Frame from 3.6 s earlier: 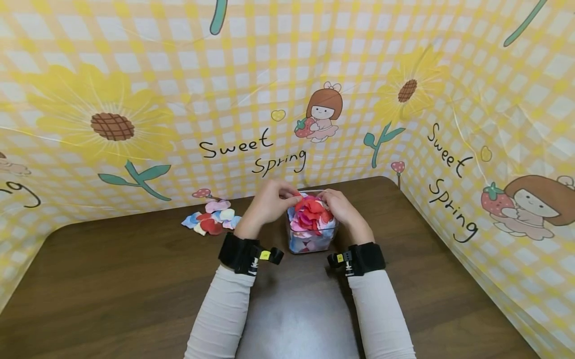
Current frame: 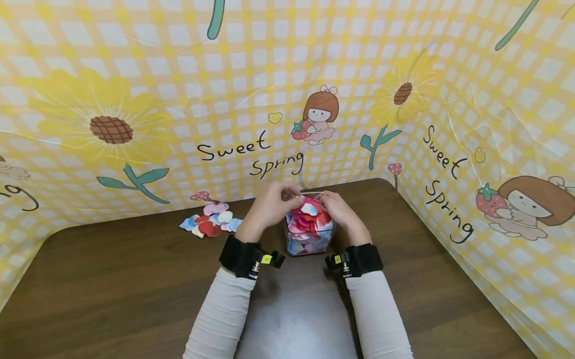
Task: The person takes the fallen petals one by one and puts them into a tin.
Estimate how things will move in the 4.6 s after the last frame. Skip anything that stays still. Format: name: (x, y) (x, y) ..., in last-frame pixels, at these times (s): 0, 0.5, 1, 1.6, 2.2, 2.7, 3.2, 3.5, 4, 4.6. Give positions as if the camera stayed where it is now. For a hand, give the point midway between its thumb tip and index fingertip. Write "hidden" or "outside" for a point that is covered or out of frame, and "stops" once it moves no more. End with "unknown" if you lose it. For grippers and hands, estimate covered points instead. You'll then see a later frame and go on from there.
pale pink petal: (271, 214) (271, 213) (284, 184) (311, 225) stops
light blue petal: (233, 225) (233, 225) (233, 225) (233, 225) (235, 226) (234, 231) (239, 227) (260, 201) (278, 231) (278, 231)
left hand: (290, 196) (260, 210) (275, 190) (290, 205) (228, 220) (228, 216) (228, 228) (248, 204) (279, 215) (201, 215)

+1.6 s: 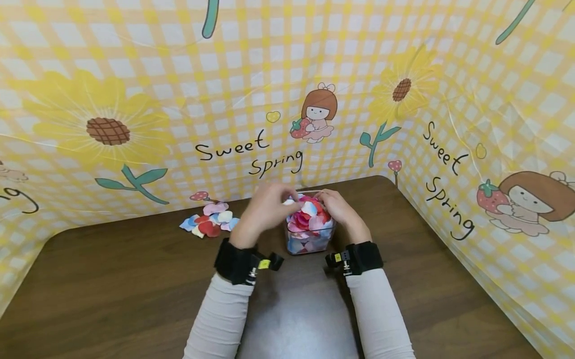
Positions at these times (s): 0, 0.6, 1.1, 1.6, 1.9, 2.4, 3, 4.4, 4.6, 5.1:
light blue petal: (231, 224) (235, 225) (234, 230) (239, 226) (259, 200) (278, 231) stops
deep pink petal: hidden hidden hidden hidden hidden hidden (201, 215) (270, 206) (290, 208) (289, 209)
left hand: (289, 204) (228, 220) (227, 216) (227, 228) (247, 204) (278, 214) (200, 215) (250, 211) (275, 217) (220, 197)
right hand: (307, 196) (308, 196) (308, 197) (308, 196) (308, 196) (307, 196) (309, 197) (294, 201) stops

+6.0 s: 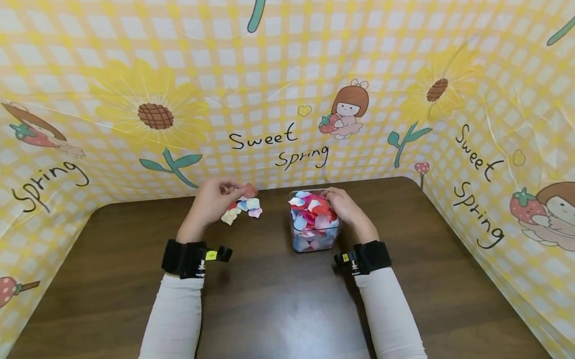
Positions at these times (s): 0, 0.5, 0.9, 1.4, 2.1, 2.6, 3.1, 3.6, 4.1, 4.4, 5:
orange-red petal: (248, 190) (322, 208) stops
red petal: (230, 207) (230, 207) (230, 207) (230, 207) (234, 202) (283, 186) (311, 202) stops
periwinkle blue petal: (215, 208) (215, 208) (215, 208) (215, 208) (215, 208) (215, 208) (215, 208) (213, 205) (217, 214) (216, 214) (294, 202)
left hand: (239, 191) (304, 207) (253, 187) (221, 205) (225, 206) (273, 190) (255, 183) (205, 203) (204, 211) (206, 213) (276, 199)

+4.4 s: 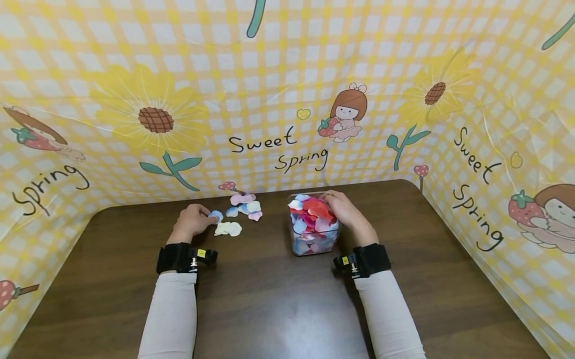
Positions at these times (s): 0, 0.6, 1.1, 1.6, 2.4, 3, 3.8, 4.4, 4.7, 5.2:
periwinkle blue petal: (216, 216) (293, 205) (303, 227) stops
cream yellow petal: (223, 228) hidden hidden (223, 228) (217, 209) (309, 198) (319, 219) stops
ivory petal: (234, 229) (234, 229) (234, 229) (234, 229) (234, 229) (234, 229) (234, 229) (235, 227) (236, 220) (291, 198)
left hand: (206, 216) (275, 201) (265, 201) (213, 223) (210, 208) (295, 202) (296, 208) (223, 229) (225, 221) (276, 203)

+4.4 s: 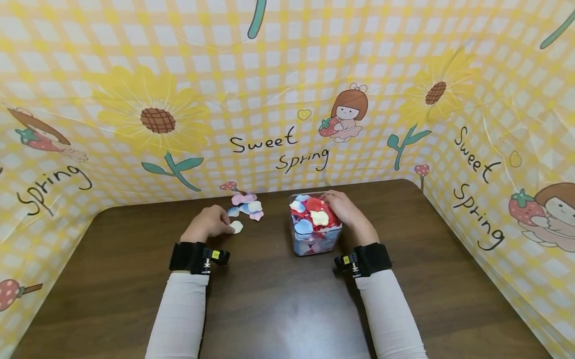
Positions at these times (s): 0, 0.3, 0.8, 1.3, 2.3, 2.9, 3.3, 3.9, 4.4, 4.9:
ivory petal: (236, 226) (237, 219) (291, 198) (305, 206) stops
sky blue petal: (233, 211) (233, 211) (233, 211) (233, 211) (233, 210) (308, 215) stops
cream white petal: (255, 206) (255, 206) (255, 206) (255, 206) (255, 206) (255, 206) (255, 207) (255, 208) (251, 209) (320, 216)
left hand: (224, 228) (226, 221) (277, 203) (283, 205) (223, 208) (298, 209) (281, 196) (250, 208) (249, 207) (308, 215)

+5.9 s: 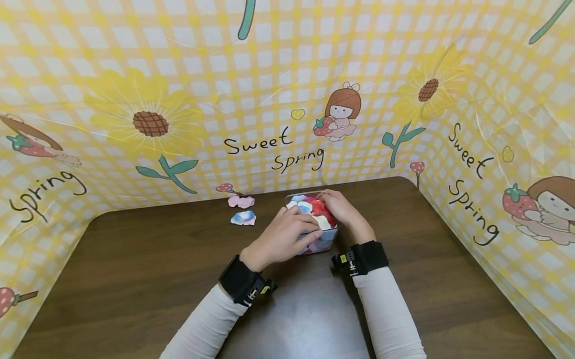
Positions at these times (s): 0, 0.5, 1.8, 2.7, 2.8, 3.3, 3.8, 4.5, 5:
blue and white petal: (246, 216) hidden (244, 211) (312, 222) stops
blue and white petal: (237, 219) (237, 219) (237, 219) (237, 219) (237, 219) (237, 219) (242, 217) (264, 191) (314, 209)
left hand: (312, 234) (255, 201) (237, 209) (300, 213) (293, 207) (230, 209) (230, 215) (252, 193) (293, 205)

